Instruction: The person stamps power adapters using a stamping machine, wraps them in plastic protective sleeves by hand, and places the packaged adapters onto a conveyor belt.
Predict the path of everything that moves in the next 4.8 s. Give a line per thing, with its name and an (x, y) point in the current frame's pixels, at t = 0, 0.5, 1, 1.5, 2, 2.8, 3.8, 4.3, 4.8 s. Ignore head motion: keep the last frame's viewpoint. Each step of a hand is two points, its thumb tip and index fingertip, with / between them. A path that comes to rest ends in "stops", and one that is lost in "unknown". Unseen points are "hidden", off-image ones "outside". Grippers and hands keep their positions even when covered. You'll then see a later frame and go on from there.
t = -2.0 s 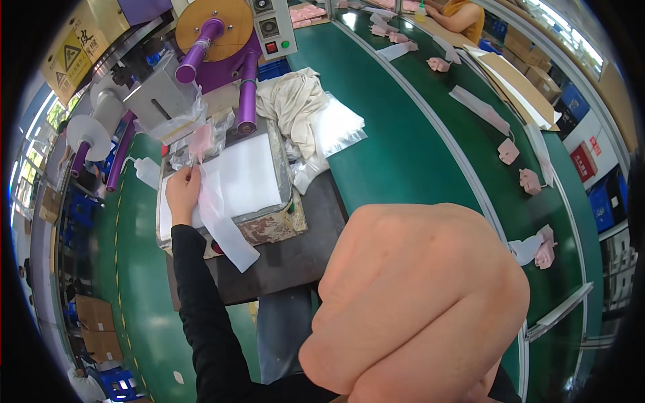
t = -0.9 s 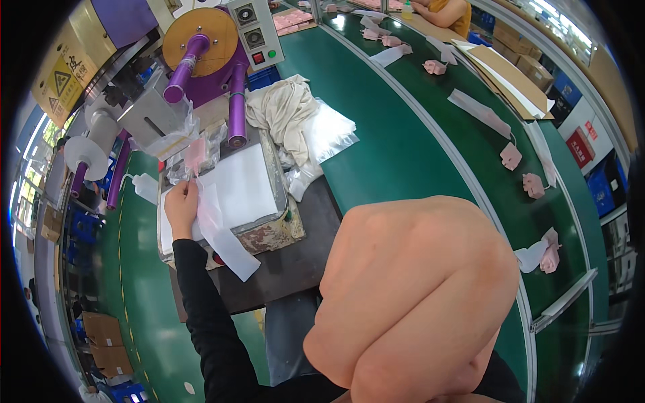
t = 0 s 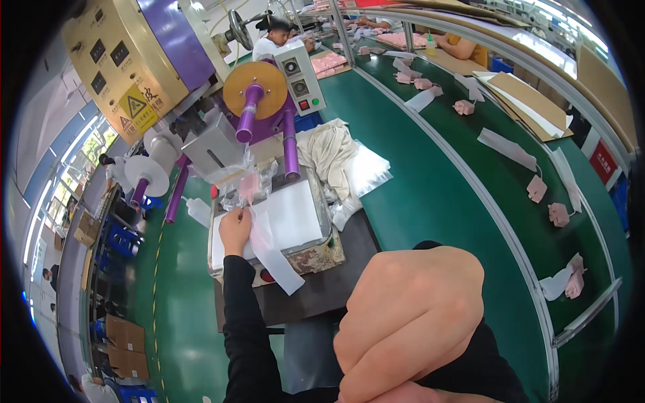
pink power adapter with sleeved cable: (248, 186) (248, 186) (248, 186) (248, 186) (248, 186) (248, 186) (208, 289) (217, 314) (220, 308)
pink power adapter with sleeved cable: (574, 284) (574, 284) (574, 284) (574, 284) (574, 284) (579, 308) (259, 203) (248, 187) (245, 191)
left hand: (246, 210)/(243, 217) (246, 211)/(244, 219) (246, 215)/(245, 221) (237, 212)/(235, 217) (239, 216)/(237, 222) (255, 209)/(250, 211) (218, 286)/(212, 265) (224, 304)/(221, 294) (229, 294)/(227, 284)
right hand: (453, 310)/(431, 336) (448, 333)/(435, 332) (300, 326)/(312, 310) (280, 281)/(289, 271) (280, 289)/(286, 268) (577, 307)/(583, 289) (270, 207)/(279, 202) (252, 193)/(263, 170) (279, 202)/(287, 175)

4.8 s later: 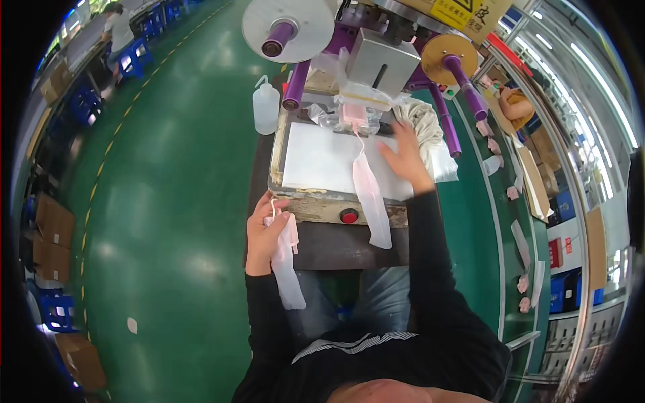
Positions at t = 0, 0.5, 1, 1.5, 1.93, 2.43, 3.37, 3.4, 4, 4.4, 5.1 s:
pink power adapter with sleeved cable: (287, 232) (517, 304) (521, 372) (518, 395) stops
pink power adapter with sleeved cable: (354, 114) (354, 114) (354, 114) (354, 114) (354, 114) (354, 114) (328, 259) (328, 258) (297, 232) (412, 264) (501, 400)
pink power adapter with sleeved cable: (525, 304) (525, 304) (525, 304) (544, 312) (552, 285) (499, 237) (357, 110) (358, 109) (362, 116) stops
left hand: (287, 214)/(287, 201) (450, 316)/(458, 257) (398, 289)/(396, 289) (329, 146)/(316, 148) (336, 133)/(329, 134) (357, 133)/(353, 132) (315, 232)/(333, 224) (316, 233)/(334, 225) (274, 202)/(286, 198) (430, 304)/(428, 239) (410, 303)/(416, 296)
right hand: (386, 146)/(402, 128) (421, 301)/(431, 256) (514, 364)/(523, 358) (531, 315)/(540, 308) (533, 288)/(551, 268) (476, 248)/(497, 213) (348, 120)/(366, 106) (347, 121)/(367, 108) (409, 182)/(427, 173) (404, 297)/(413, 245) (514, 341)/(524, 328)

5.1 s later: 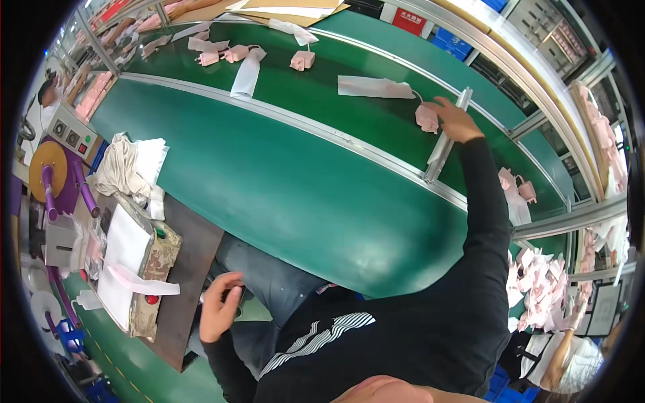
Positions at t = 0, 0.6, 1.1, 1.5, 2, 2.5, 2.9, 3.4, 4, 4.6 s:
pink power adapter with sleeved cable: (96, 245) (96, 245) (96, 245) (96, 245) (125, 308) (147, 346) (153, 338) (155, 335) (154, 338) (297, 152)
pink power adapter with sleeved cable: (426, 118) (381, 79) (327, 34) (184, 137) (125, 229) (100, 256) (87, 253) (89, 254) (89, 260) (89, 260)
left hand: (239, 291)/(239, 276) (149, 301)/(154, 297) (114, 254)/(111, 263) (107, 252)/(108, 250) (116, 315)/(110, 301) (145, 350)/(138, 341) (145, 334)/(140, 331) (150, 330)/(143, 327) (145, 339)/(143, 336) (253, 312)/(223, 274)
right hand: (442, 127)/(433, 105) (379, 88)/(381, 73) (323, 57)/(334, 27) (223, 112)/(223, 99) (141, 186)/(138, 195) (111, 240)/(106, 220) (96, 243)/(90, 215) (96, 241)/(96, 220) (174, 279)/(149, 246) (310, 177)/(281, 147)

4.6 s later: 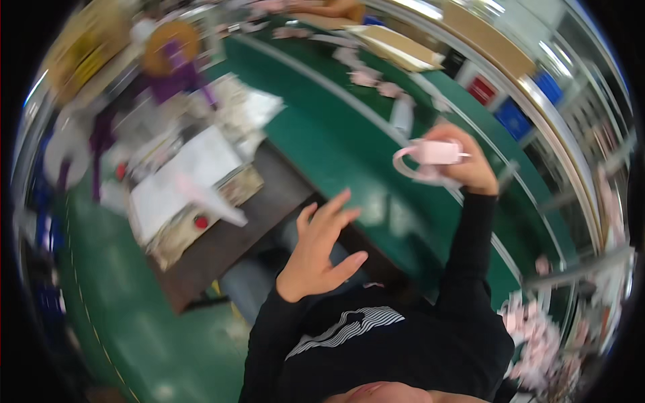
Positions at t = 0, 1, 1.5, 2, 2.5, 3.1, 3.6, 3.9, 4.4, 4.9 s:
pink power adapter with sleeved cable: (158, 150) (158, 150) (165, 184) (166, 264) (176, 261) (195, 251) (548, 237) (538, 250) (538, 250) hidden
pink power adapter with sleeved cable: hidden (464, 108) (210, 145) (160, 143) (163, 145) (166, 141) stops
pink power adapter with sleeved cable: (389, 90) (389, 90) (389, 90) (389, 90) (389, 90) (389, 90) (389, 90) (389, 90) (456, 107) (264, 122)
left hand: (356, 258)/(348, 213) (177, 166)/(173, 174) (168, 185)/(160, 172) (172, 259)/(156, 248) (175, 253)/(164, 246) (176, 250)/(170, 235) (356, 260)/(360, 240) (307, 243)/(308, 234) (182, 172)/(173, 179) (192, 147)/(180, 155)
right hand: (442, 171)/(432, 144) (462, 106)/(461, 100) (229, 146)/(226, 139) (167, 148)/(174, 127) (175, 149)/(179, 133) (221, 271)/(195, 217) (542, 231)/(545, 233) (488, 155)/(491, 147) (450, 113)/(450, 106) (263, 136)/(256, 125)

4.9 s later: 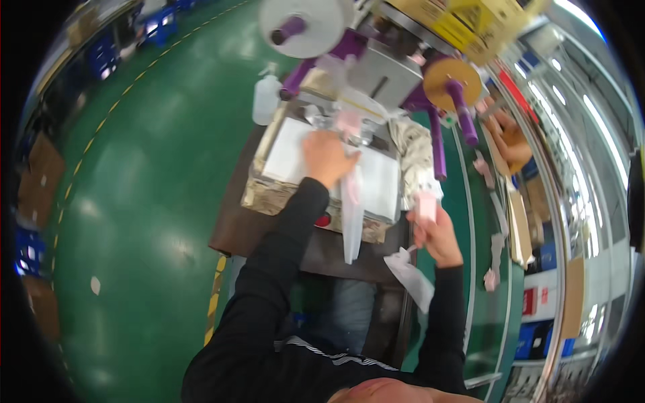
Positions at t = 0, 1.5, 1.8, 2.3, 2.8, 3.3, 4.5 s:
pink power adapter with sleeved cable: (349, 122) (236, 212) (337, 266) outside hidden hidden hidden
pink power adapter with sleeved cable: (426, 207) (342, 127) (342, 127) (342, 127) (342, 127) (342, 127) (250, 216)
pink power adapter with sleeved cable: (491, 279) (491, 279) (491, 279) (491, 279) (495, 300) (384, 160) (342, 122)
left hand: (350, 150)/(334, 143) (240, 188)/(242, 173) (309, 232)/(323, 201) (375, 332)/(377, 330) (362, 193)/(350, 189) (336, 134)/(334, 138) (248, 205)/(243, 185)
right hand: (421, 218)/(417, 201) (384, 203)/(389, 197) (346, 295)/(368, 229) outside (487, 296)/(491, 287) (384, 174)/(379, 175) (328, 124)/(348, 111)

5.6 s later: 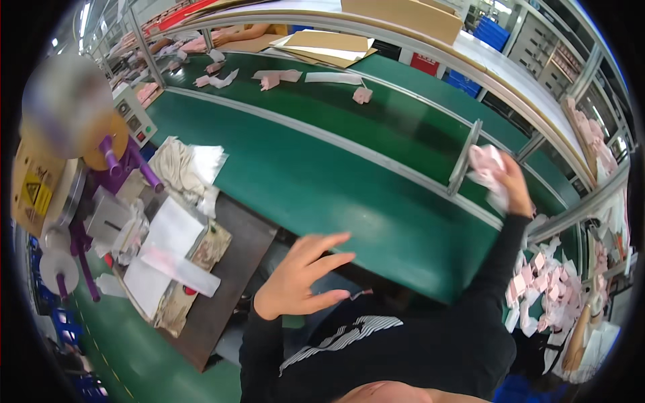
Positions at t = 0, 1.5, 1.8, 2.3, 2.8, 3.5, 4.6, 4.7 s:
pink power adapter with sleeved cable: (128, 245) (130, 309) (165, 364) (179, 340) (172, 346) (209, 288) hidden hidden
pink power adapter with sleeved cable: (362, 96) (159, 215) (131, 226) stops
pink power adapter with sleeved cable: (269, 81) (269, 81) (269, 81) (269, 81) (269, 81) (269, 81) (309, 90) (309, 89)
left hand: (341, 291)/(346, 255) (145, 275)/(134, 271) (164, 340)/(156, 330) (177, 325)/(165, 323) (181, 316)/(169, 316) (260, 293)/(195, 259) (155, 249)/(156, 258) (152, 247)/(154, 254)
right hand: (495, 175)/(490, 158) (172, 216)/(168, 203) (138, 223)/(132, 201) (135, 221)/(137, 199) (197, 208)/(197, 176) (253, 278)/(209, 255) (317, 89)/(322, 84) (319, 88)/(324, 83)

